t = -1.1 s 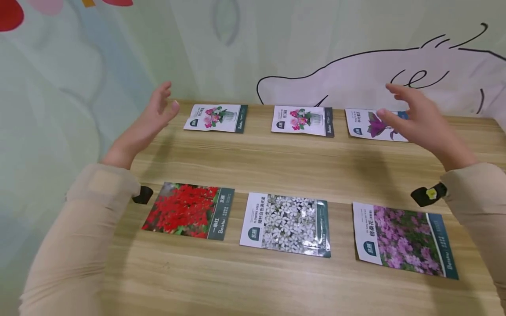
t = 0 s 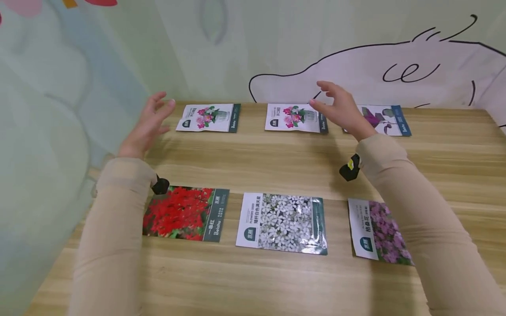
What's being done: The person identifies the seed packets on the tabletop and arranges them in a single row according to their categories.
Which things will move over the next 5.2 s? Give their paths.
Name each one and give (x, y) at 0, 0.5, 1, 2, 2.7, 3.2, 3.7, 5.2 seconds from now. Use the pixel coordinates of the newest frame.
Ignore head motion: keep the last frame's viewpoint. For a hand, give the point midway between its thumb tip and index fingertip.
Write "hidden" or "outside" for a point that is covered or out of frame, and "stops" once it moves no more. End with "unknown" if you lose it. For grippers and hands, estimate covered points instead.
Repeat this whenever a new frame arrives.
white seed packet with pink lotus bowl: (208, 118) (208, 118) (208, 118) (208, 118) (209, 121) (212, 106) (211, 97) (198, 128)
left hand: (163, 98) (166, 99) (169, 106) (173, 122) (174, 122) (174, 108) (203, 97) (175, 128)
right hand: (303, 93) (283, 92) (262, 96) (231, 119) (231, 123) (227, 111) (212, 113) unknown

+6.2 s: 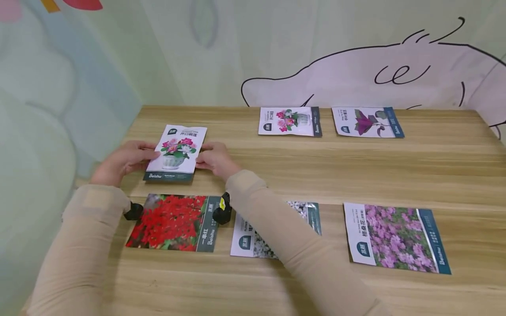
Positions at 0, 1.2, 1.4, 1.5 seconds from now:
left hand: (154, 151) (146, 146) (147, 135) (149, 131)
right hand: (190, 154) (209, 137) (223, 124) (229, 120)

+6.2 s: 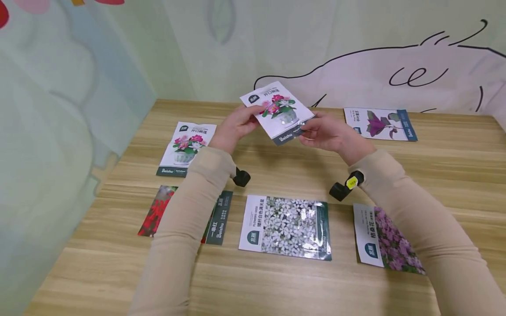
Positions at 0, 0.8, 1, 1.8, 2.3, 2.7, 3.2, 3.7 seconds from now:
white seed packet with pink lotus bowl: (277, 111) (262, 130) (251, 136) (232, 148) (230, 151) stops
left hand: (256, 106) (240, 114) (229, 121) (209, 135) (208, 138) (208, 139) (213, 131) (228, 121)
right hand: (292, 121) (272, 142) (262, 145) (243, 153) (242, 154) unknown

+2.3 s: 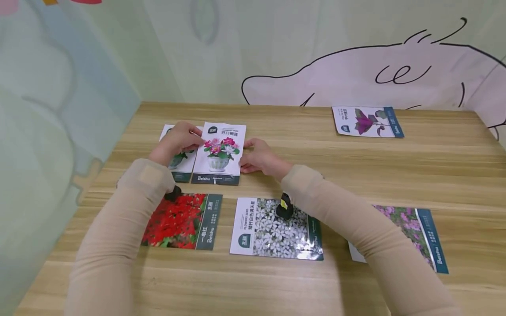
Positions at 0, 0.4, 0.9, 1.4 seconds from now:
left hand: (196, 140) (196, 141) (201, 134) (216, 123)

